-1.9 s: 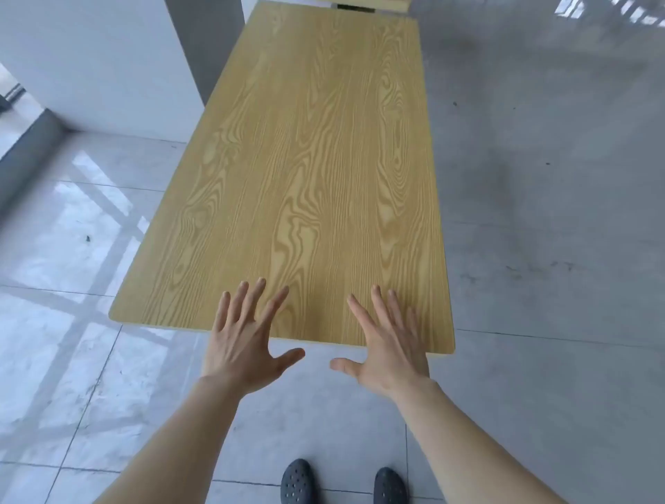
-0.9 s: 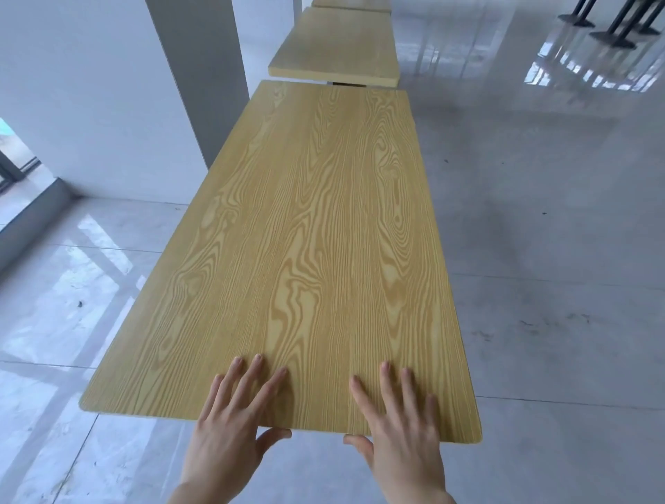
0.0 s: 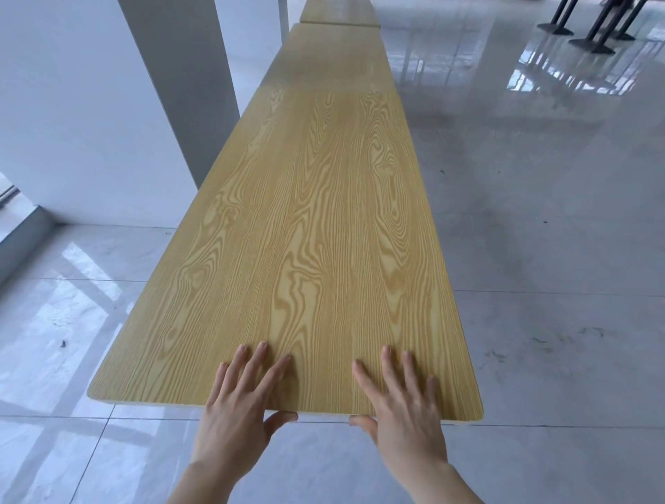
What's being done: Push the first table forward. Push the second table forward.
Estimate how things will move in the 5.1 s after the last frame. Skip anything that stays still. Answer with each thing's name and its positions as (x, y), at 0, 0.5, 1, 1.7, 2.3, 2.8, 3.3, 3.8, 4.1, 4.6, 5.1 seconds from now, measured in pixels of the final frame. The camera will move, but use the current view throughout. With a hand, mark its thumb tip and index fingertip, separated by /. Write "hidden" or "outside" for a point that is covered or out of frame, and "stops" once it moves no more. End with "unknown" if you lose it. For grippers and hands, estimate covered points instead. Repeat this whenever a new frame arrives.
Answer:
light wood-grain table: (312, 218) (313, 214) (332, 104) stops
left hand: (297, 413)/(287, 361) (301, 405)/(289, 349) (388, 336)/(356, 269) (588, 73)/(542, 38) outside outside outside outside outside outside outside
right hand: (351, 427)/(359, 367) (349, 410)/(356, 351) (401, 336)/(417, 280) (608, 74)/(593, 59) outside outside outside outside outside outside outside

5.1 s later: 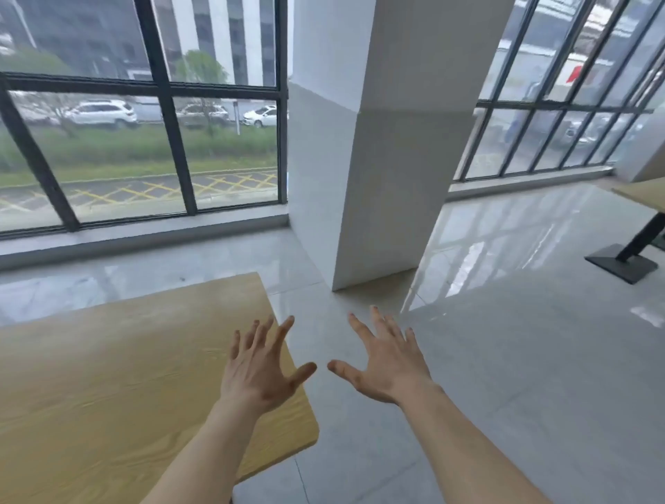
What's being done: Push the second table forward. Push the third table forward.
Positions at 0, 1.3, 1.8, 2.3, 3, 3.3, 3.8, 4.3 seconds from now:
light wood-grain table: (130, 390) (130, 390) (130, 390) (114, 398) (107, 407) (105, 409) (82, 420) (52, 433)
left hand: (314, 360)/(288, 310) (288, 318)/(249, 339) (296, 322)/(265, 341) (290, 345)/(261, 363) (290, 348)/(267, 376) (289, 345)/(259, 371) (284, 351)/(249, 370) (264, 358)/(228, 379)
right hand: (332, 359)/(354, 308) (286, 296)/(240, 289) (292, 306)/(253, 302) (282, 324)/(251, 318) (282, 321)/(261, 324) (279, 323)/(259, 324) (271, 328)/(241, 328) (254, 333)/(225, 334)

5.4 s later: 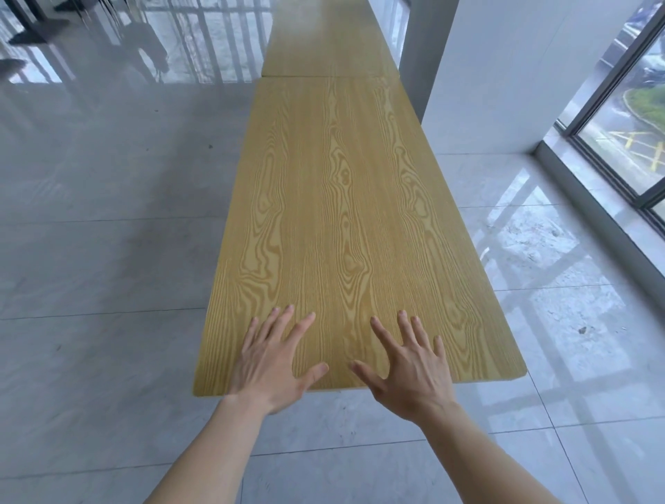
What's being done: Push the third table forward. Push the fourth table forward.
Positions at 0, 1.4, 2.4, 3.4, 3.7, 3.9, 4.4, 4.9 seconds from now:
light wood-grain table: (341, 213) (341, 213) (341, 213) (350, 181) (351, 174) (349, 172) (343, 163) (337, 155)
left hand: (327, 361)/(310, 306) (172, 30)/(185, 0) (244, 65)/(265, 53) (255, 92)/(278, 86) stops
right hand: (352, 360)/(376, 311) (193, 52)/(236, 50) (243, 93)/(273, 96) (250, 106)/(275, 112) stops

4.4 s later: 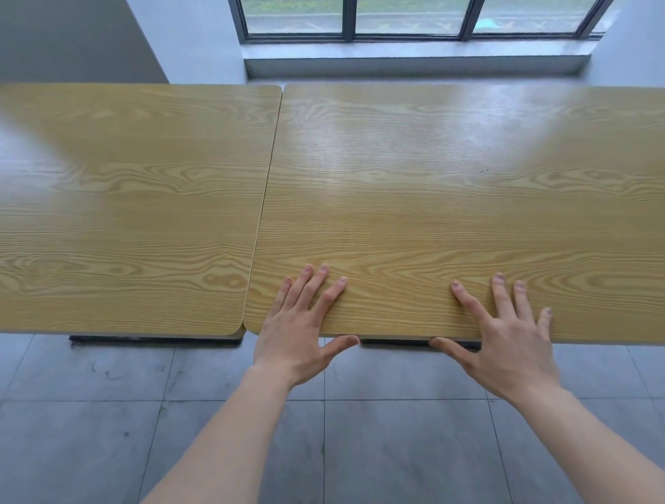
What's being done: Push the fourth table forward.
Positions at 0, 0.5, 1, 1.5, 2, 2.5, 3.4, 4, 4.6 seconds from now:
light wood-grain table: (478, 206) (479, 207) (482, 210) (494, 206) (491, 206) (490, 205) (489, 210) (464, 225) (464, 225)
left hand: (359, 333)/(342, 273) (359, 331)/(341, 273) (359, 332)/(342, 271) (345, 334)/(337, 274) (351, 341)/(339, 275) (319, 333)/(333, 278) (355, 341)/(338, 280) (347, 308)/(322, 249) outside
right hand: (434, 339)/(458, 280) (437, 335)/(459, 279) (432, 339)/(456, 277) (418, 339)/(448, 269) (380, 348)/(412, 278) (396, 335)/(399, 271) (368, 334)/(402, 285) (382, 322)/(418, 265) (97, 226)/(200, 141)

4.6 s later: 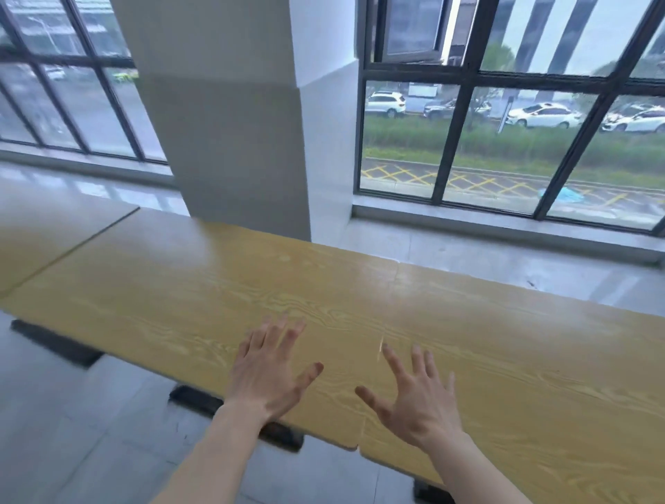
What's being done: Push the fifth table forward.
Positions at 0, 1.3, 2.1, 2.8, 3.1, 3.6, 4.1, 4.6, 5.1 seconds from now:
light wood-grain table: (47, 231) (47, 231) (47, 231) (63, 253) (59, 253) (54, 255) (51, 251) (53, 250) (46, 248)
left hand: (319, 361)/(302, 312) outside outside outside/(0, 259) outside outside outside outside outside
right hand: (358, 385)/(387, 339) outside outside outside/(10, 255) outside/(11, 257) outside/(14, 259) outside outside outside

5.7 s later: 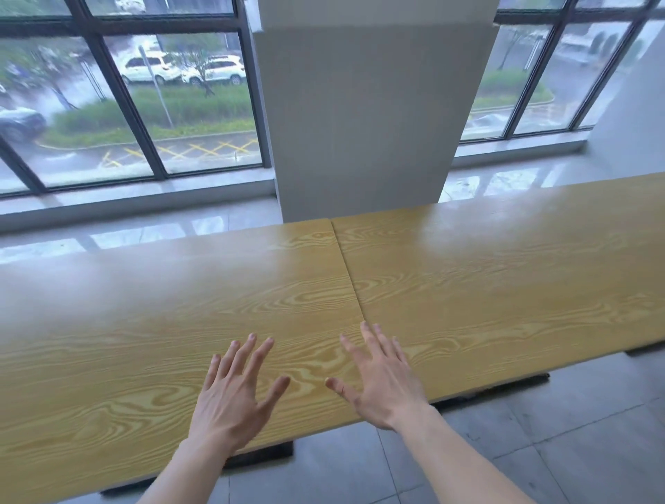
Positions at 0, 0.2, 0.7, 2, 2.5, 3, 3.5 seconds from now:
light wood-grain table: (161, 348) (161, 348) (161, 348) (232, 305) (236, 294) (240, 280) (234, 261)
left hand: (285, 374)/(269, 331) (274, 328)/(260, 289) (253, 238)/(245, 219) (278, 228)/(272, 223) (279, 229)/(272, 225) (279, 230)/(272, 225) (278, 227)/(271, 216)
right hand: (328, 376)/(344, 328) (310, 336)/(328, 293) (267, 244)/(280, 222) (283, 229)/(292, 217) (283, 228)/(293, 217) (284, 229)/(293, 218) (285, 226)/(292, 212)

